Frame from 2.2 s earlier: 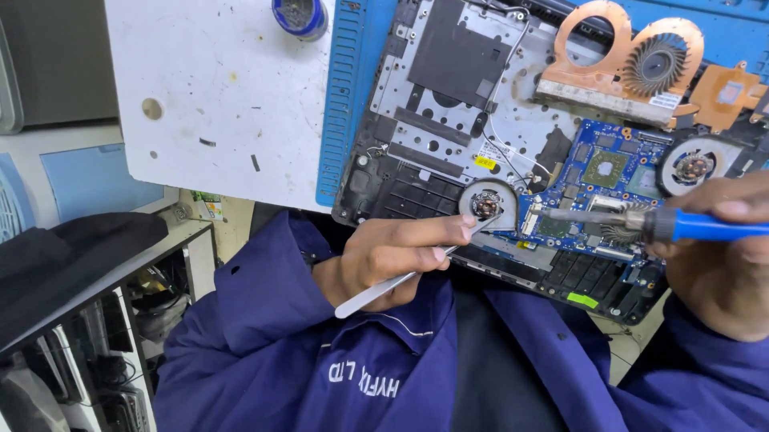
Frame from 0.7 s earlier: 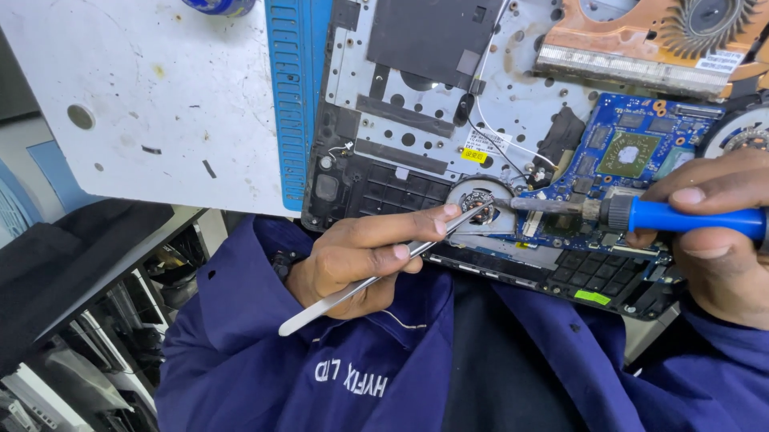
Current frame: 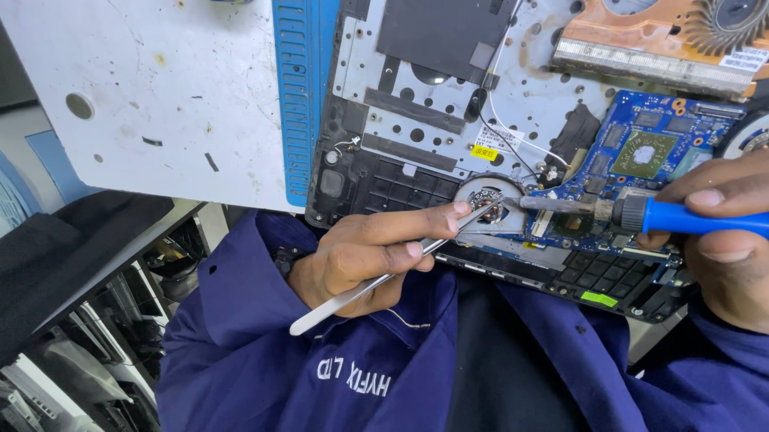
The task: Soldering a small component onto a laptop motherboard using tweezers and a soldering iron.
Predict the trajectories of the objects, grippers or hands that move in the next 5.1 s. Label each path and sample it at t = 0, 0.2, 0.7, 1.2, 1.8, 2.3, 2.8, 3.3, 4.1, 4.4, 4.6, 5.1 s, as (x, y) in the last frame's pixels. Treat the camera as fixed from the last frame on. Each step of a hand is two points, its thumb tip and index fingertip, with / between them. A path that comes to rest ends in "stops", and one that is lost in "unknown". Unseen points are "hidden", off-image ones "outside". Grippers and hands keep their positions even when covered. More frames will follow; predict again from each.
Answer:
metal tweezers: (395, 266) (394, 266) (382, 268) (360, 227) (383, 162) (391, 166) (395, 157) (396, 150) (396, 148) (396, 144) stops
blue-handled soldering iron: (668, 217) (670, 219) (678, 223) (694, 221) (698, 226) (695, 225) (692, 224) (690, 225) (690, 226) (690, 226) (693, 225) (678, 228)
left hand: (414, 258)/(415, 249) (412, 254)/(417, 248) (405, 261)/(402, 253) (411, 232)/(409, 223) (435, 183)/(423, 166) (441, 192)/(438, 169) (445, 184)/(450, 165) (442, 181)/(446, 160) (442, 178)/(446, 160) (440, 176)/(440, 154) stops
right hand: (719, 229)/(692, 191) (726, 231)/(699, 195) (737, 240)/(711, 205) (761, 236)/(730, 203) (760, 246)/(727, 204) (757, 245)/(726, 204) (750, 244)/(723, 204) (749, 243)/(721, 204) (750, 247)/(718, 205) (749, 245)/(717, 205) (751, 248)/(717, 207) (737, 252)/(710, 216)

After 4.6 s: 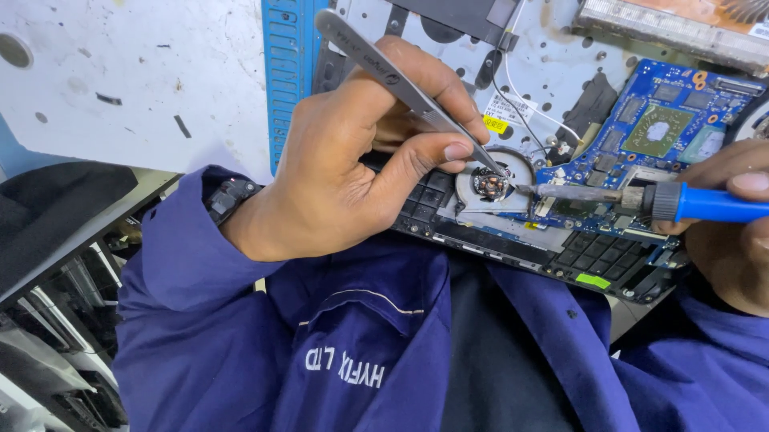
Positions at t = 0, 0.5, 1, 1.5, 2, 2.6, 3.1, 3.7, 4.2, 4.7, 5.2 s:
metal tweezers: (412, 96) (413, 95) (412, 94) (410, 92) (410, 95) (418, 97) (411, 98) (345, 150) (301, 33) (323, 64) (323, 64)
blue-handled soldering iron: (703, 204) (687, 208) (682, 208) (682, 206) (700, 209) (689, 209) (689, 210) (706, 189) (678, 195) (727, 224) (667, 254)
left hand: (465, 136)/(465, 112) (462, 134)/(462, 115) (461, 133)/(461, 115) (457, 131)/(457, 112) (461, 136)/(459, 118) (462, 139)/(465, 123) (458, 141)/(461, 124) (367, 187)/(353, 166) (281, 44)/(285, 54) (477, 246)/(449, 171) (498, 206)/(494, 160)
right hand: (762, 227)/(730, 186) (749, 232)/(720, 195) (742, 232)/(716, 194) (746, 237)/(717, 190) (757, 239)/(726, 189) (753, 237)/(723, 188) (750, 239)/(720, 193) outside/(735, 164) (732, 205)/(714, 165) outside (708, 304)/(726, 253)

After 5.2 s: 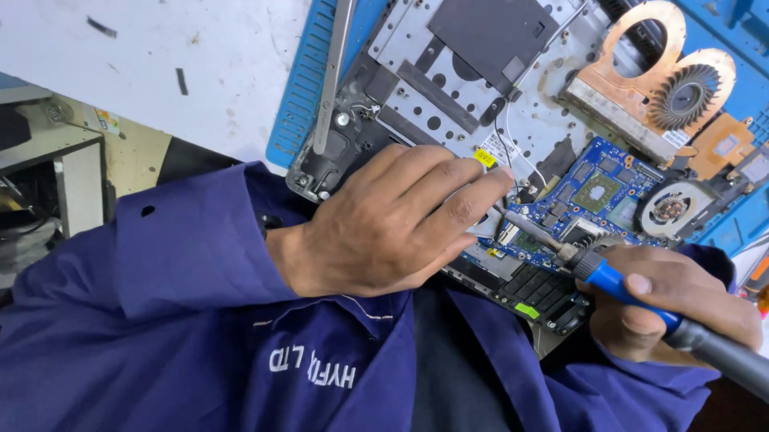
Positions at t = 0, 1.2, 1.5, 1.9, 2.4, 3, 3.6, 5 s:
blue-handled soldering iron: (610, 283) (592, 295) (590, 293) (589, 293) (595, 309) (595, 302) (606, 305) (593, 300)
left hand: (480, 227)/(505, 181) (489, 197)/(497, 180) (488, 198)/(497, 180) (488, 198)/(498, 178) (493, 201)/(501, 180) (492, 205)/(506, 178) stops
right hand: (638, 323)/(649, 288) (610, 331)/(601, 281) (598, 321)/(601, 285) (598, 323)/(601, 288) (631, 332)/(604, 288) (641, 341)/(599, 292) (650, 351)/(611, 300) (641, 342)/(601, 297)

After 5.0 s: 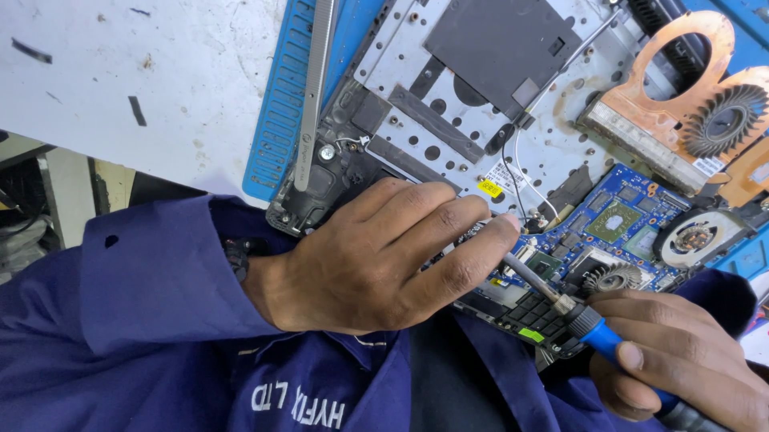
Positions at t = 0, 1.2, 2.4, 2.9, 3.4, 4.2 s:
metal tweezers: (317, 67) (317, 67) (317, 67) (317, 67) (309, 47) (474, 263)
left hand: (500, 257)/(512, 227) (499, 258)/(514, 228) (496, 257)/(510, 228) (434, 177)/(436, 164) (359, 62)/(345, 84) (559, 324)/(591, 281)
right hand: (658, 394)/(615, 342) (630, 384)/(611, 343) (647, 390)/(613, 344) (624, 376)/(608, 334) (624, 384)/(609, 343) (620, 389)/(602, 346)

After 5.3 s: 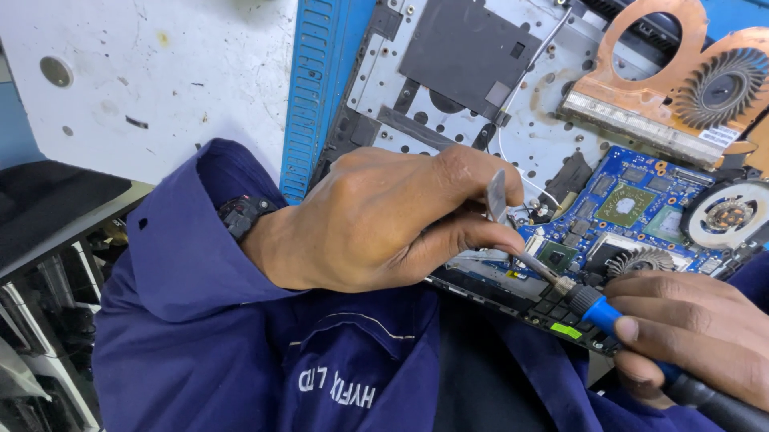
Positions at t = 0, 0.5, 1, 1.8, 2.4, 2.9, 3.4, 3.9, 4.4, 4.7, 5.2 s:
metal tweezers: (497, 204) (471, 188) (459, 186) (460, 189) (458, 183) (457, 180) (456, 173) (447, 158) (438, 149) (449, 155) (450, 159)
blue-handled soldering iron: (606, 317) (604, 316) (605, 317) (606, 316) (607, 317) (607, 317) (609, 318) (610, 320) (657, 340) (659, 337) (672, 337)
left hand: (515, 254)/(515, 198) (478, 224)/(511, 196) (470, 219)/(498, 202) (466, 220)/(496, 196) (463, 211)/(487, 196) (464, 212)/(491, 195) (459, 204)/(490, 198) (461, 196)/(484, 183) (450, 194)/(471, 174) (450, 196)/(477, 201) (464, 198)/(490, 188)
right hand: (632, 365)/(614, 322) (635, 369)/(614, 323) (630, 373)/(612, 324) (634, 366)/(614, 320) (636, 368)/(617, 322) (637, 373)/(619, 325) (637, 374)/(620, 327) (640, 381)/(625, 330) (700, 398)/(684, 353) (700, 386)/(674, 352) (737, 395)/(702, 354)

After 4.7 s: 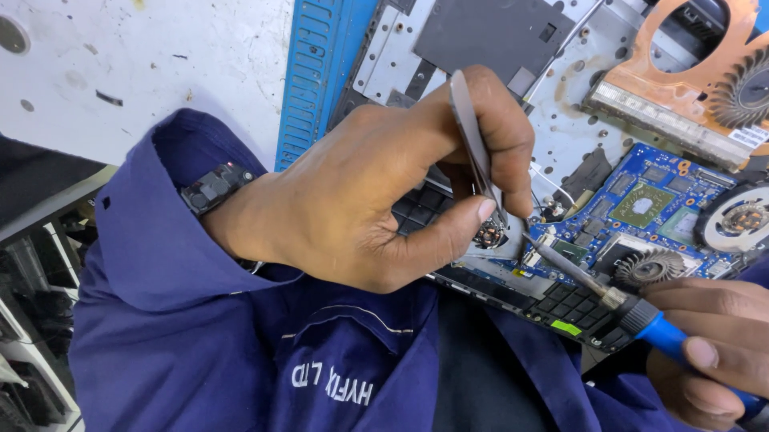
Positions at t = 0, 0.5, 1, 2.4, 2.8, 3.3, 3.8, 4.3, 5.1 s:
metal tweezers: (477, 149) (480, 153) (480, 150) (481, 145) (473, 136) stops
blue-handled soldering iron: (667, 337) (685, 340) (688, 341) (688, 341) (653, 341) (623, 334) stops
left hand: (483, 197)/(512, 203) (496, 199)/(527, 189) (495, 198)/(528, 177) (492, 193)/(519, 181) (490, 196)/(518, 166) (485, 186)/(512, 168) (480, 181)/(511, 178) stops
right hand: (710, 390)/(679, 351) (753, 402)/(713, 357) (753, 406)/(709, 352) (742, 393)/(699, 342) (678, 397)/(680, 343) (645, 404)/(645, 340) (643, 401)/(643, 339) (638, 394)/(648, 335) (638, 396)/(647, 335)

